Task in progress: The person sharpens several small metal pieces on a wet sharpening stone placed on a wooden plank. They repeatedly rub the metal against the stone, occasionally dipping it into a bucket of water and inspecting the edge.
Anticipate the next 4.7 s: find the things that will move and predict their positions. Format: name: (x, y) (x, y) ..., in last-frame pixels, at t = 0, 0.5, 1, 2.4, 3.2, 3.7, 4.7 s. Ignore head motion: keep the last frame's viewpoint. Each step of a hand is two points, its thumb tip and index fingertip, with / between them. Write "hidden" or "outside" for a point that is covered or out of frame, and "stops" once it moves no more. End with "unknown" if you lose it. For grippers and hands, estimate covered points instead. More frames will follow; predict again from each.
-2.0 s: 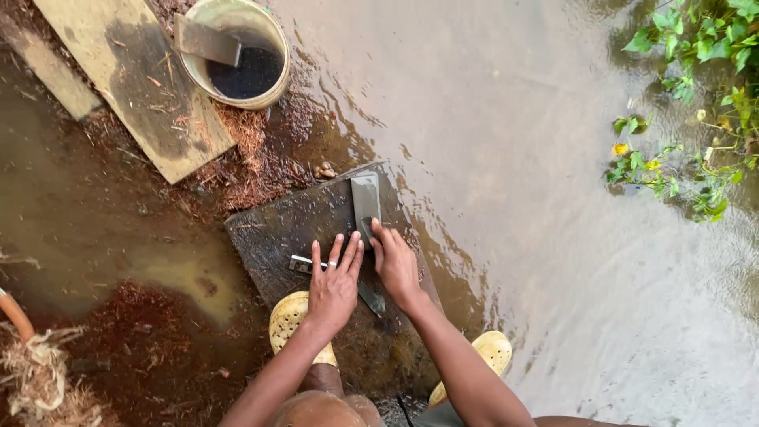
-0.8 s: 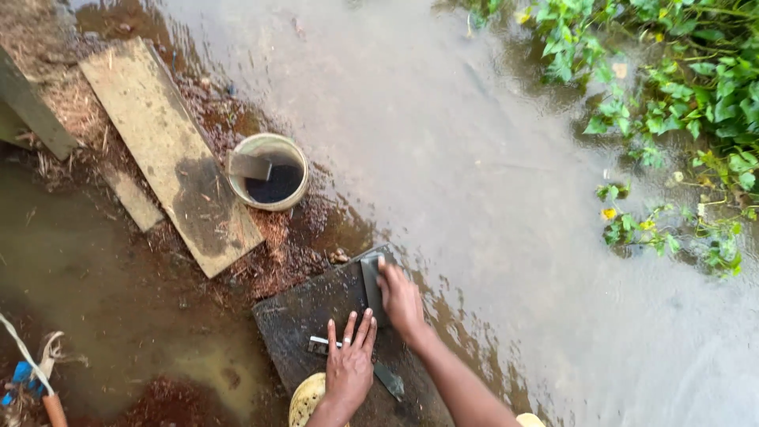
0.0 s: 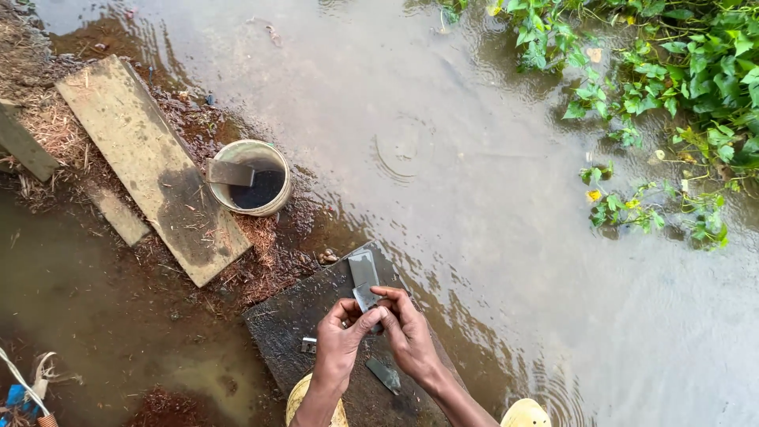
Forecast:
slotted metal planer blade: (369, 307) (364, 311) (364, 313) (370, 310) (373, 293) (371, 284) (369, 265)
left hand: (377, 314)/(369, 309) (360, 305)/(360, 312) (348, 299)/(352, 311) (360, 313)/(363, 306) (372, 319)/(369, 307) (359, 329)/(358, 315) (355, 352)/(365, 314)
right hand: (380, 308)/(372, 292) (378, 315)/(371, 295) (376, 317)/(368, 297) (380, 312)/(374, 295) (375, 306)/(378, 282) (372, 291)/(370, 275) (368, 271)/(370, 267)

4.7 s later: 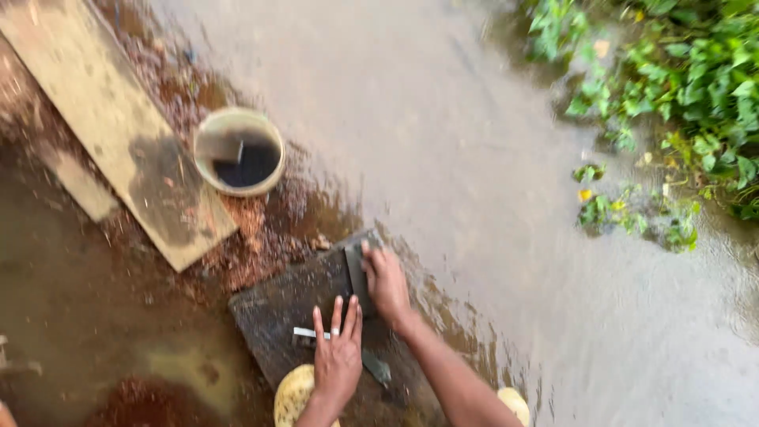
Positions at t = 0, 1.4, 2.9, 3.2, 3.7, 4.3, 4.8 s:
slotted metal planer blade: (365, 256) (370, 250) (370, 298) (372, 292) (367, 255) (370, 272) (367, 260)
right hand: (364, 263)/(366, 258) (367, 258)/(368, 248) (370, 306)/(372, 299) (369, 297)/(371, 294) (364, 262)/(367, 255) (368, 285)/(368, 285) (364, 272)/(367, 269)

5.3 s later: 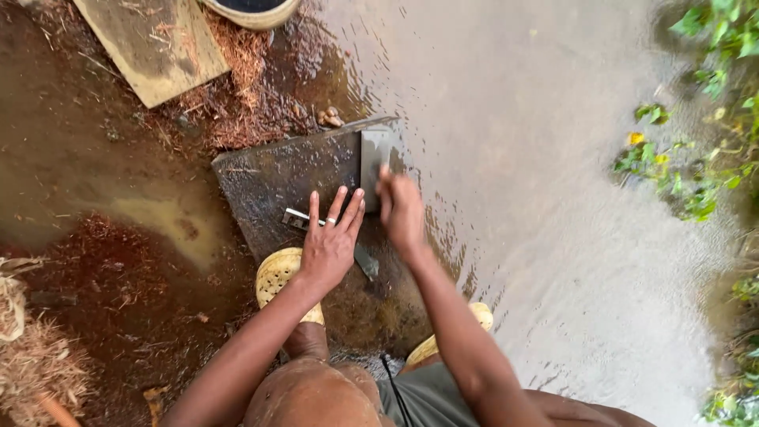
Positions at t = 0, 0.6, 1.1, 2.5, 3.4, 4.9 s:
slotted metal planer blade: (384, 166) (372, 200) hidden (370, 151) (370, 185) (377, 187)
left hand: (344, 239)/(362, 204) (343, 246)/(359, 211) (344, 271)/(357, 249) (341, 279)/(350, 262) stops
right hand: (380, 187)/(379, 187) (369, 212)/(371, 203) (376, 165)/(376, 165) (355, 169)/(374, 142) (357, 200)/(370, 172) (381, 202)/(370, 182)

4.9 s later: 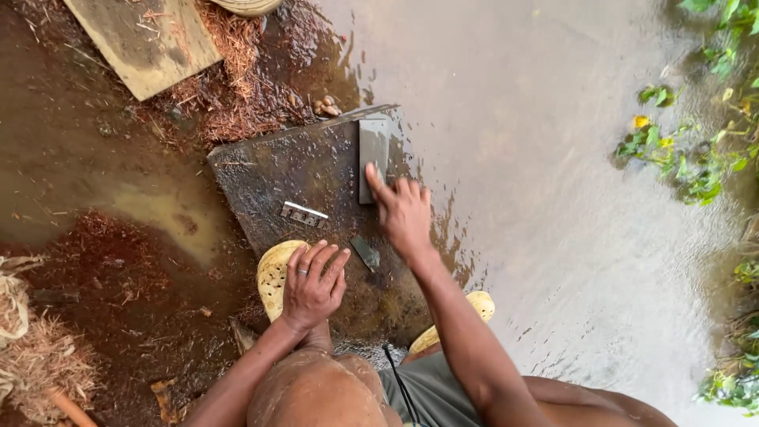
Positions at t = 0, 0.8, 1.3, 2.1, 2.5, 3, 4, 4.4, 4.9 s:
slotted metal planer blade: (375, 177) (383, 130) (374, 195) (376, 144) (379, 125) (371, 180) (375, 152) (374, 192) (378, 137)
right hand: (380, 192)/(367, 172) (384, 147)/(375, 126) (377, 215)/(366, 193) (380, 164)/(369, 141) (382, 139)/(370, 118) (377, 201)/(364, 180) (384, 171)/(365, 151) (382, 209)/(368, 189) (386, 159)/(371, 133)

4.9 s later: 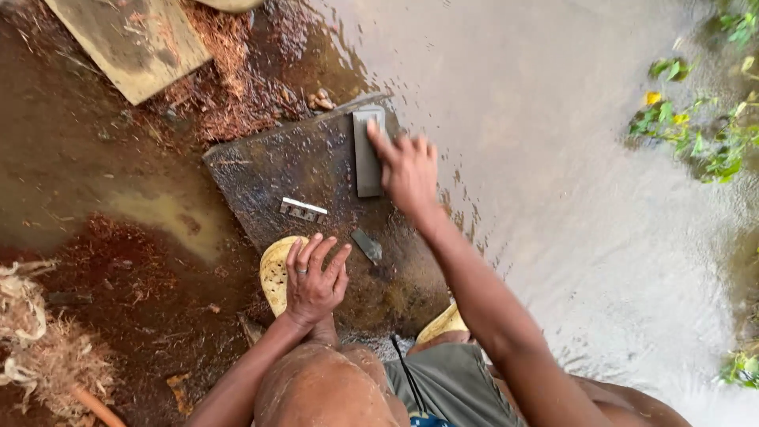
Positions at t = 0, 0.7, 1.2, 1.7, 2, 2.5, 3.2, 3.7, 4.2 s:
slotted metal planer blade: (375, 130) (377, 124) (371, 188) (388, 125) (386, 204) (392, 219) (395, 199) (395, 200) (408, 191)
left hand: (341, 261)/(348, 246) (340, 262)/(347, 246) (340, 262)/(348, 246) (333, 242)/(332, 221) (393, 231)/(376, 189) (394, 216)/(389, 209) (372, 207)/(364, 194) (371, 207)/(367, 192) (387, 203)/(367, 167)
right hand: (385, 152)/(368, 126) (387, 143)/(371, 118) (381, 209)/(365, 184) (392, 143)/(399, 109) (394, 222)/(404, 180) (402, 234)/(408, 201) (424, 210)/(416, 203) (407, 208)/(409, 199) (413, 192)/(411, 190)

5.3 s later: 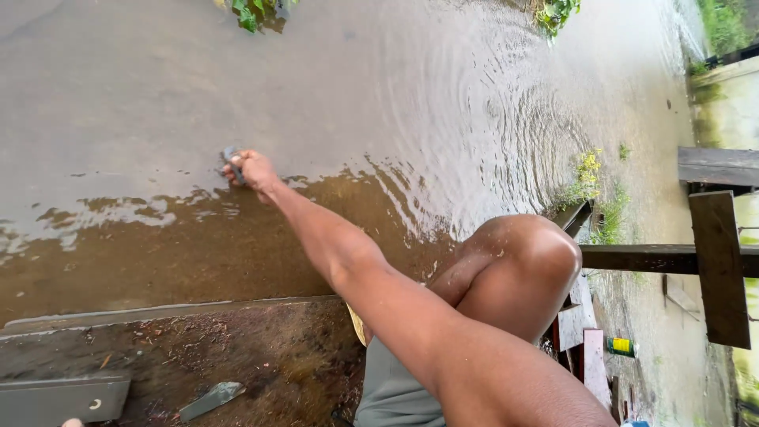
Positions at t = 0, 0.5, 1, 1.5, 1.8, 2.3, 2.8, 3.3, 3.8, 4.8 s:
slotted metal planer blade: (232, 167) (235, 167) (237, 166) (106, 301) (39, 408) (42, 412) outside (78, 396) (55, 408) (5, 403)
right hand: (230, 162)/(227, 161) (68, 369)/(22, 358) (241, 162)/(231, 168) (111, 302)/(101, 291) (50, 405)/(31, 396) (62, 409)/(31, 404) outside (109, 388)/(73, 384) (75, 406)/(29, 408) (15, 409)/outside

